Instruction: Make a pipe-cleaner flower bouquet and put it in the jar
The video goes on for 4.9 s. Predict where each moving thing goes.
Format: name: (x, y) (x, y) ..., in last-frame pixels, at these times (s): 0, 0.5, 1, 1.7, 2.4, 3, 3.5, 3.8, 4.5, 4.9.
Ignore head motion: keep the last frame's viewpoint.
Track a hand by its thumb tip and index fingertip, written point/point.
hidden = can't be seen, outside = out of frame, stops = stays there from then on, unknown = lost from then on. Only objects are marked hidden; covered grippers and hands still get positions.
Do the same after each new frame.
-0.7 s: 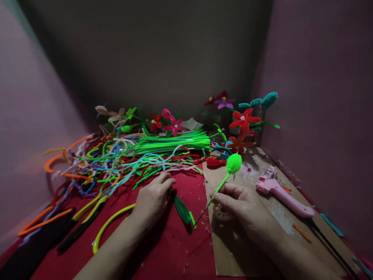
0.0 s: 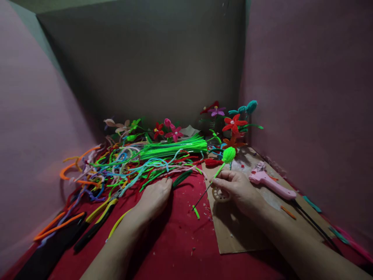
bright green pipe-cleaner tulip on wire stem: (228, 156) (215, 156) (213, 159) (206, 160) (213, 158) (213, 158) (215, 157) (216, 156) (220, 160) (226, 164)
dark green pipe-cleaner leaf: (180, 179) (196, 169) (202, 171) (200, 176) (204, 170) (203, 171) (204, 168) (204, 167) (208, 173) (211, 175)
left hand: (169, 188)/(171, 189) (198, 185)/(196, 185) (200, 192)/(198, 186) (205, 196)/(199, 189) (206, 196)/(202, 200) (209, 196)/(203, 200) (201, 193)/(203, 195) (201, 192)/(202, 195) (203, 206)/(201, 209) (202, 211)/(201, 213)
right hand: (211, 180)/(215, 187) (201, 183)/(206, 190) (202, 188)/(206, 194) (202, 190)/(206, 193) (204, 186)/(209, 189) (207, 185)/(208, 184) (205, 184)/(204, 187) (206, 188)/(204, 193) (206, 199)/(201, 195) (204, 203)/(206, 202)

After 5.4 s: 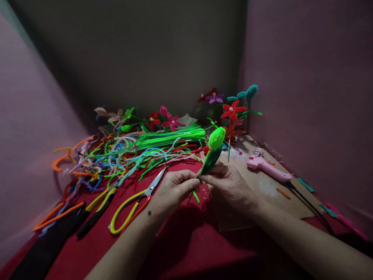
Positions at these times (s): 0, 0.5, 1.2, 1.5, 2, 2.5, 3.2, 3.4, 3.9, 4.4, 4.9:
bright green pipe-cleaner tulip on wire stem: (215, 141) (209, 135) (220, 139) (226, 146) (233, 153) (236, 151) (228, 146) (221, 143) (224, 140) (223, 145) (221, 141)
dark green pipe-cleaner leaf: (212, 159) (211, 151) (215, 157) (225, 171) (228, 176) (229, 175) (213, 162) (211, 160) (216, 160) (205, 159) (206, 152)
left hand: (203, 182)/(200, 189) (195, 174)/(193, 181) (198, 180)/(195, 186) (201, 194)/(198, 197) (198, 197)/(197, 194) (202, 195)/(199, 197) (200, 183)/(199, 186) (196, 178)/(196, 185) (202, 183)/(199, 187) (203, 192)/(202, 196) (204, 181)/(204, 180)
right hand: (201, 177)/(199, 173) (197, 171)/(192, 168) (200, 177)/(195, 172) (200, 186)/(200, 186) unknown

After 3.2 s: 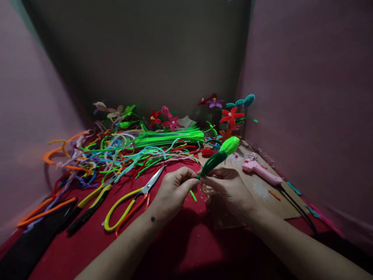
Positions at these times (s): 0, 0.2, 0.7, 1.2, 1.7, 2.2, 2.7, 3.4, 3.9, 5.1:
bright green pipe-cleaner tulip on wire stem: (228, 147) (222, 144) (225, 141) (223, 147) (221, 142) (228, 146) (227, 146) (231, 149) (226, 144) (221, 142)
dark green pipe-cleaner leaf: (213, 162) (211, 160) (217, 160) (206, 159) (207, 152) (210, 151) (209, 152) (221, 169) (222, 162) (207, 153)
left hand: (200, 181)/(198, 184) (196, 177)/(196, 183) (203, 181)/(199, 185) (203, 189)/(201, 194) (204, 179)/(203, 179) (201, 183)/(200, 189) (198, 182)/(194, 192) (202, 191)/(201, 201) (198, 180)/(199, 181) (201, 184)/(196, 194)
right hand: (201, 177)/(199, 177) (200, 178)/(197, 180) (204, 179)/(204, 176) (205, 186)/(202, 183) (204, 178)/(204, 176) (204, 182)/(199, 177) (204, 184)/(203, 184) (202, 191)/(197, 184) (201, 176)/(199, 176) (202, 179)/(199, 176)

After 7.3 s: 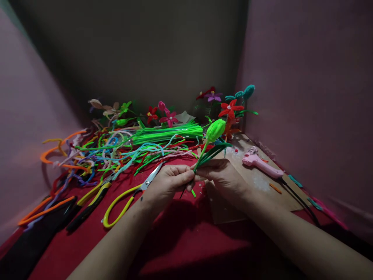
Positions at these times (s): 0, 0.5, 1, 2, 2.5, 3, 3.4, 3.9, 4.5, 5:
bright green pipe-cleaner tulip on wire stem: (214, 131) (207, 124) (209, 125) (209, 131) (214, 130) (213, 131) (214, 134) (216, 135) (216, 131) (214, 136)
dark green pipe-cleaner leaf: (212, 152) (205, 145) (203, 143) (198, 145) (205, 150) (210, 146) (214, 150) (213, 150) (205, 148) (202, 147)
left hand: (196, 173)/(195, 185) (190, 169)/(189, 178) (192, 173)/(192, 181) (196, 175)/(196, 184) (196, 177)/(198, 188) (193, 173)/(191, 183) (198, 176)/(194, 186) (195, 174)/(196, 184) (189, 175)/(191, 176) (196, 174)/(196, 181)

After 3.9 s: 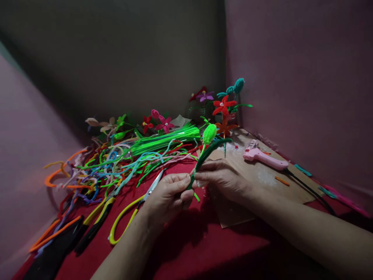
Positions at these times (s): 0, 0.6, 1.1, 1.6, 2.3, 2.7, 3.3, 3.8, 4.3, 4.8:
bright green pipe-cleaner tulip on wire stem: (209, 135) (209, 131) (208, 136) (210, 134) (211, 132) (215, 132) (214, 129) (211, 130) (220, 137) (220, 136)
dark green pipe-cleaner leaf: (208, 151) (201, 150) (197, 149) (199, 148) (209, 151) (212, 151) (204, 144) (198, 145) (204, 145) (211, 152)
left hand: (193, 178)/(196, 189) (189, 180)/(191, 181) (194, 178)/(196, 185) (194, 178)/(194, 180) (193, 177)/(194, 185) (195, 180)/(193, 175) (192, 178)/(193, 182) (193, 177)/(195, 187) (189, 176)/(190, 181) (193, 176)/(191, 184)
right hand: (196, 177)/(193, 177) (192, 174)/(191, 173) (195, 173)/(192, 175) (195, 169)/(194, 177) (196, 172)/(193, 171) (196, 169)/(195, 173) (194, 174)/(191, 172) (197, 173)/(195, 176) (197, 169)/(189, 165) (196, 175)/(191, 174)

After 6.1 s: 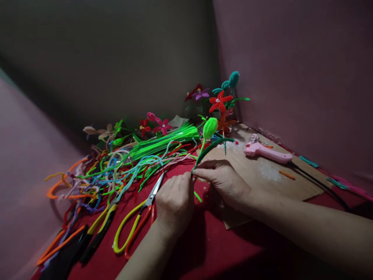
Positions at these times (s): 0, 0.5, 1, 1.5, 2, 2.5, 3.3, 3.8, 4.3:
bright green pipe-cleaner tulip on wire stem: (209, 130) (204, 128) (203, 127) (207, 132) (211, 132) (211, 128) (214, 135) (208, 132) (217, 133)
dark green pipe-cleaner leaf: (209, 149) (196, 142) (193, 144) (196, 145) (205, 150) (210, 149) (209, 152) (196, 147) (203, 146)
left hand: (192, 183)/(192, 178) (194, 177)/(194, 182) (193, 177)/(197, 186) (190, 177)/(190, 185) (193, 178)/(193, 187) (190, 180)/(193, 188) (191, 182)/(194, 183) (192, 183)/(196, 190) (194, 182)/(195, 182)
right hand: (194, 171)/(193, 175) (194, 174)/(190, 174) (195, 172)/(193, 177) (195, 168)/(192, 167) (196, 178)/(191, 173) (196, 173)/(190, 170) (194, 176)/(192, 177) (196, 181)/(193, 181) (194, 175)/(193, 176)

